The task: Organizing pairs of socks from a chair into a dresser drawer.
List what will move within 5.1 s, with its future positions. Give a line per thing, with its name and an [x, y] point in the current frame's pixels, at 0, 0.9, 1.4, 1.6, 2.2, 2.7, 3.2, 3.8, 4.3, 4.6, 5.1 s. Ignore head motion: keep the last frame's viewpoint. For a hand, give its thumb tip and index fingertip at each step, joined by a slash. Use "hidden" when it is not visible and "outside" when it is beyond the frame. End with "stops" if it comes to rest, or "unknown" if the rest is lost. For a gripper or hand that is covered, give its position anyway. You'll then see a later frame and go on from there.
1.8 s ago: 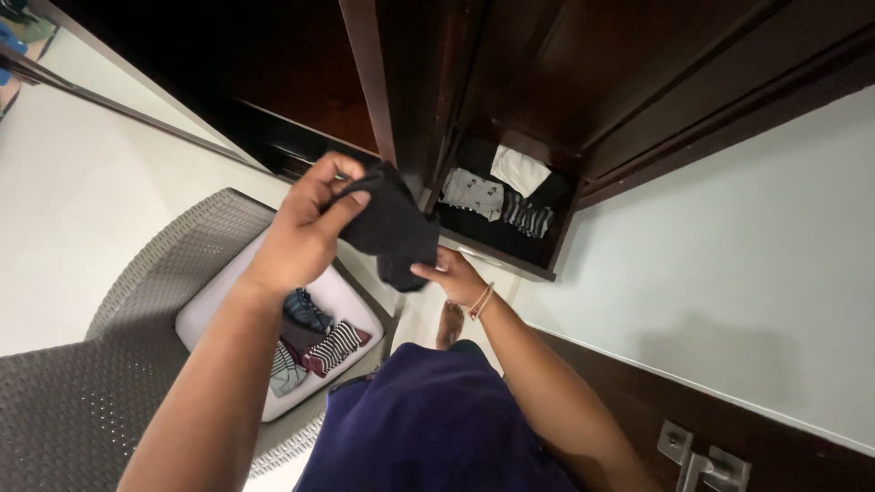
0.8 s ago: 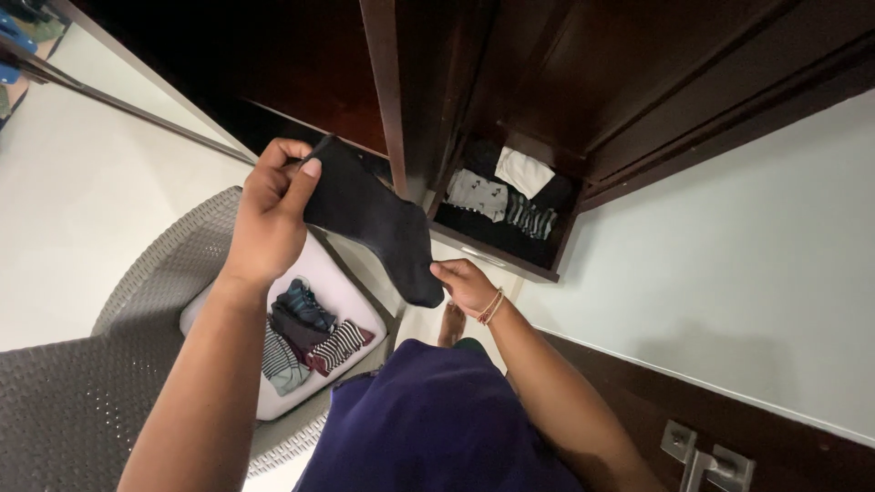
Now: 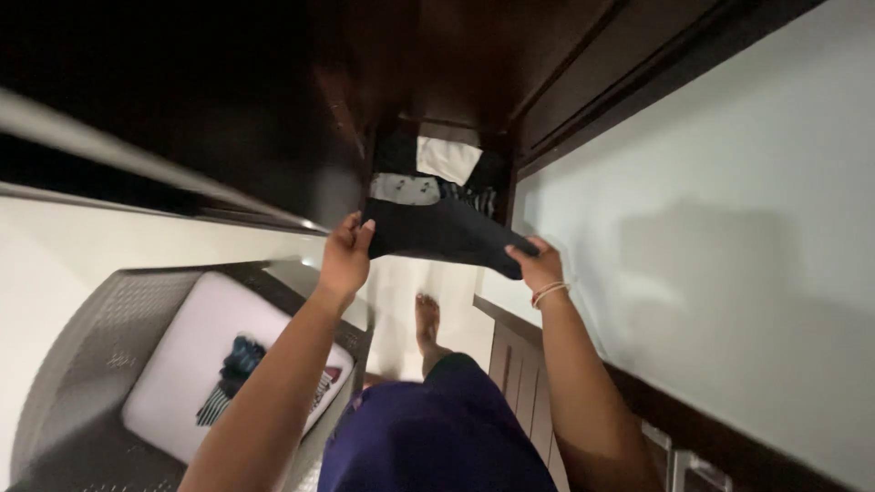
black socks: [444, 232] [453, 197] [446, 203] [449, 206] [459, 207] [450, 204] stops
grey striped socks: [215, 403] [215, 403] [215, 403] [215, 403] [215, 403] [215, 403] [215, 403] [215, 403] [222, 419] [232, 407] [214, 423]
left hand: [371, 224]/[364, 215] [423, 189]/[424, 185] [423, 184]/[417, 179] [428, 196]/[422, 185] [448, 222]/[442, 199] [419, 253]/[423, 227] [311, 358]/[310, 335] [249, 453]/[245, 452] [201, 416]/[194, 403] [207, 413]/[195, 396] [208, 430]/[190, 423]
right hand: [505, 251]/[518, 244] [479, 184]/[486, 179] [462, 208]/[468, 208] [465, 207]/[468, 207] [451, 219]/[469, 192] [435, 230]/[454, 204] [340, 348]/[331, 316] [262, 405]/[244, 377] [199, 432]/[186, 406] [203, 423]/[194, 397] [202, 430]/[196, 407]

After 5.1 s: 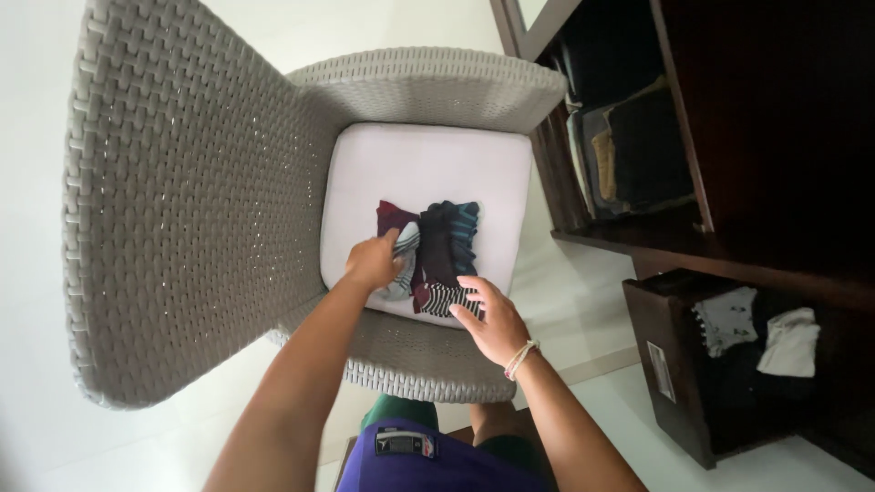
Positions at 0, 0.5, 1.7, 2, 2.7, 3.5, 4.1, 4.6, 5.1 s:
grey striped socks: [403, 260] [506, 334] [688, 447] [707, 456] [697, 377] [694, 350] [686, 354] [691, 338] [698, 324]
left hand: [399, 263]/[395, 238] [504, 352]/[504, 327] [720, 480]/[724, 466] outside/[746, 476] [680, 314]/[696, 288] [677, 324]/[691, 294] [698, 330]/[720, 316] [701, 371]/[695, 344] [669, 385]/[699, 379]
right hand: [453, 309]/[462, 278] [521, 346]/[523, 325] [734, 486]/[731, 467] [754, 485]/[757, 466] [747, 454]/[750, 455] [698, 347]/[712, 339] [702, 389]/[709, 395] [690, 371]/[721, 359] [690, 393]/[723, 387]

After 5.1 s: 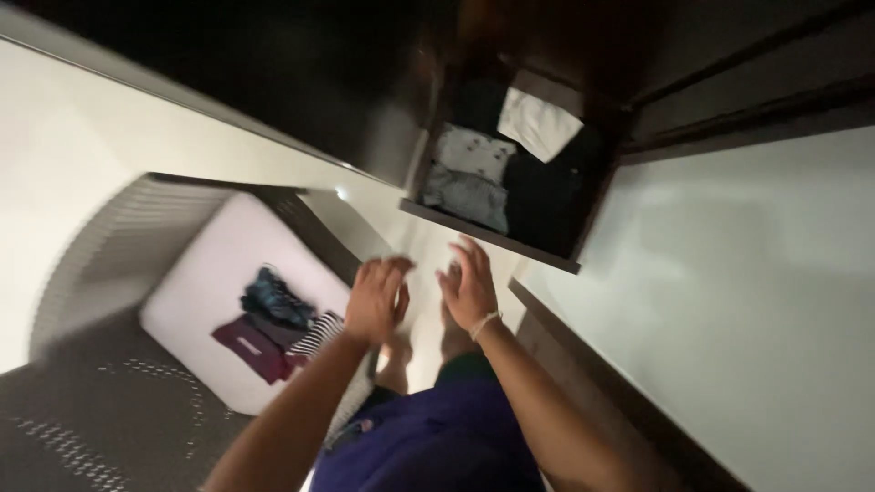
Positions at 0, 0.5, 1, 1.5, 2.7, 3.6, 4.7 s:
dark charcoal socks: [273, 327] [273, 327] [273, 327] [241, 315] [277, 324] [360, 294] [514, 204]
left hand: [403, 288]/[413, 265] [260, 378]/[258, 368] [270, 356]/[254, 338] [272, 339]/[267, 319] [235, 347]/[238, 320] [249, 313]/[244, 298] [455, 192]/[454, 188]
right hand: [443, 267]/[455, 240] [321, 350]/[312, 316] [262, 360]/[249, 330] [270, 360]/[258, 328] [284, 326]/[274, 301] [439, 310]/[442, 308] [605, 229]/[598, 227]

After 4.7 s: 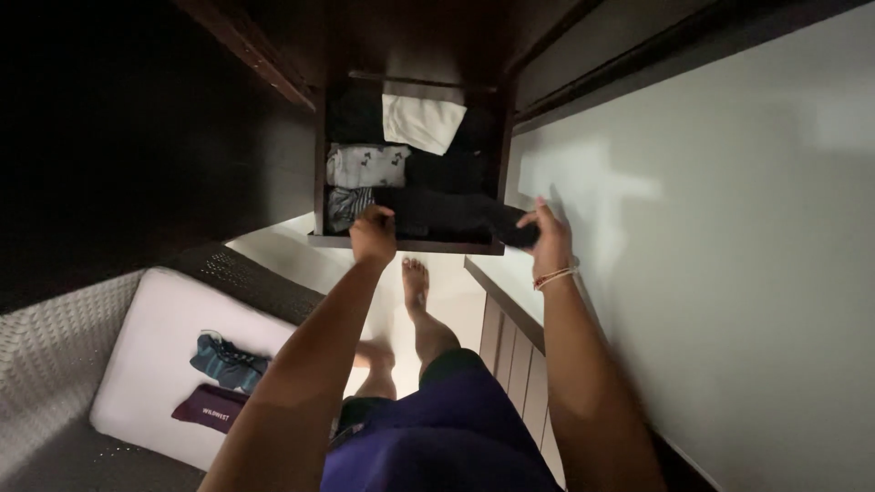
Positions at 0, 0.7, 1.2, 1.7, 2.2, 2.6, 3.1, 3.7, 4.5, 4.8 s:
dark charcoal socks: [448, 213] [422, 205] [434, 214] [443, 219] [436, 217] [429, 216] stops
black-and-white striped socks with maroon toes: [292, 386] [292, 386] [292, 386] [292, 386] [292, 386] [292, 386] [292, 386] [294, 368] [306, 360] [281, 388]
left hand: [390, 218]/[387, 215] [402, 214]/[388, 194] [401, 210]/[390, 193] [417, 228]/[417, 211] [414, 242]/[400, 204] [329, 313]/[318, 282] [254, 438]/[244, 433] [295, 409]/[285, 393] [289, 392]/[281, 373] [234, 422]/[232, 406]
right hand: [536, 214]/[529, 213] [438, 216]/[451, 195] [465, 214]/[480, 188] [471, 221]/[481, 197] [440, 235]/[466, 203] [355, 296]/[357, 255] [291, 388]/[277, 367] [274, 391]/[260, 373] [271, 397]/[255, 374] [256, 386]/[253, 370]

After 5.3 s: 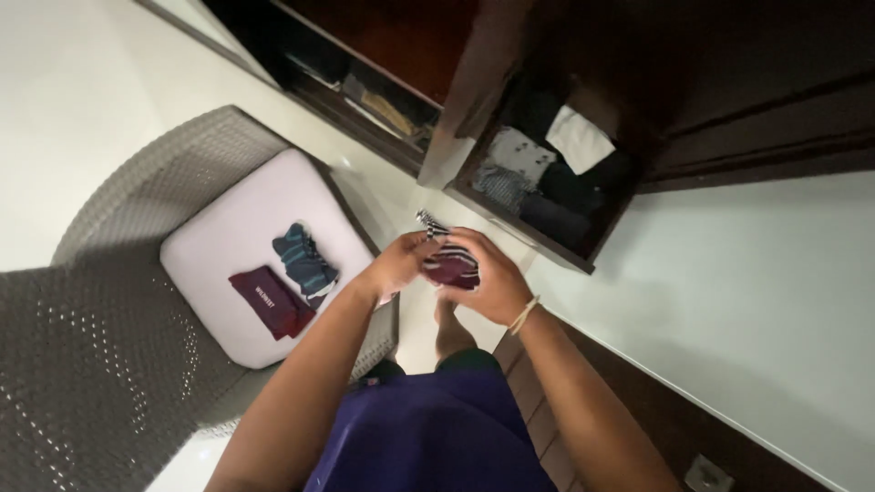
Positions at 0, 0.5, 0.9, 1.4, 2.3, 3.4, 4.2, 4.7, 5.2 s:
black-and-white striped socks with maroon toes: [446, 256] [453, 245] [447, 241] [490, 211] [535, 187] [514, 166] [522, 141] stops
left hand: [441, 239]/[451, 251] [447, 232]/[459, 252] [462, 237]/[463, 248] [439, 197]/[437, 185] [499, 138]/[495, 127] [504, 146]/[512, 125] [496, 193]/[504, 172] [363, 279]/[367, 264] [273, 316]/[255, 317]
right hand: [444, 279]/[458, 232] [481, 256]/[466, 248] [468, 249]/[459, 246] [568, 219]/[565, 215] [600, 192]/[594, 197] [554, 170]/[560, 167] [514, 194]/[534, 167] [401, 258]/[405, 223] [298, 277]/[292, 246]

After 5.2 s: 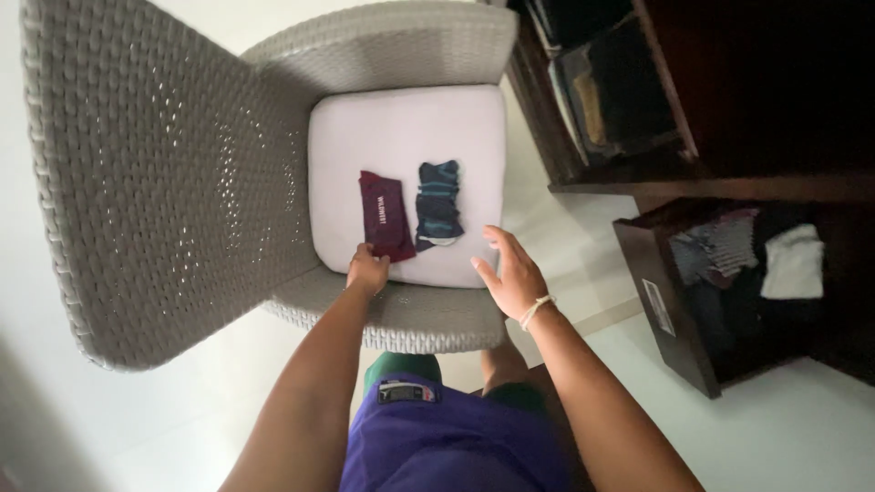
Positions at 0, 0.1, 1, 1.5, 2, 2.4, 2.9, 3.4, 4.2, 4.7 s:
maroon Wildwest socks: [386, 216] [383, 211] [401, 218] [544, 298] [753, 332] [820, 368] [852, 382] [869, 393] [798, 344] [810, 332]
left hand: [387, 257]/[369, 246] [385, 245]/[363, 236] [397, 241]/[395, 225] [531, 288]/[535, 267] [641, 302]/[644, 253] [674, 342]/[673, 296] [722, 317]/[716, 303] [776, 307]/[755, 302] [720, 253]/[693, 249] [753, 270]/[744, 244]
right hand: [475, 261]/[487, 229] [466, 254]/[477, 221] [437, 270]/[443, 232] [556, 288]/[560, 263] [856, 380]/[843, 361] outside outside outside [847, 420]/[849, 433] [858, 413]/outside

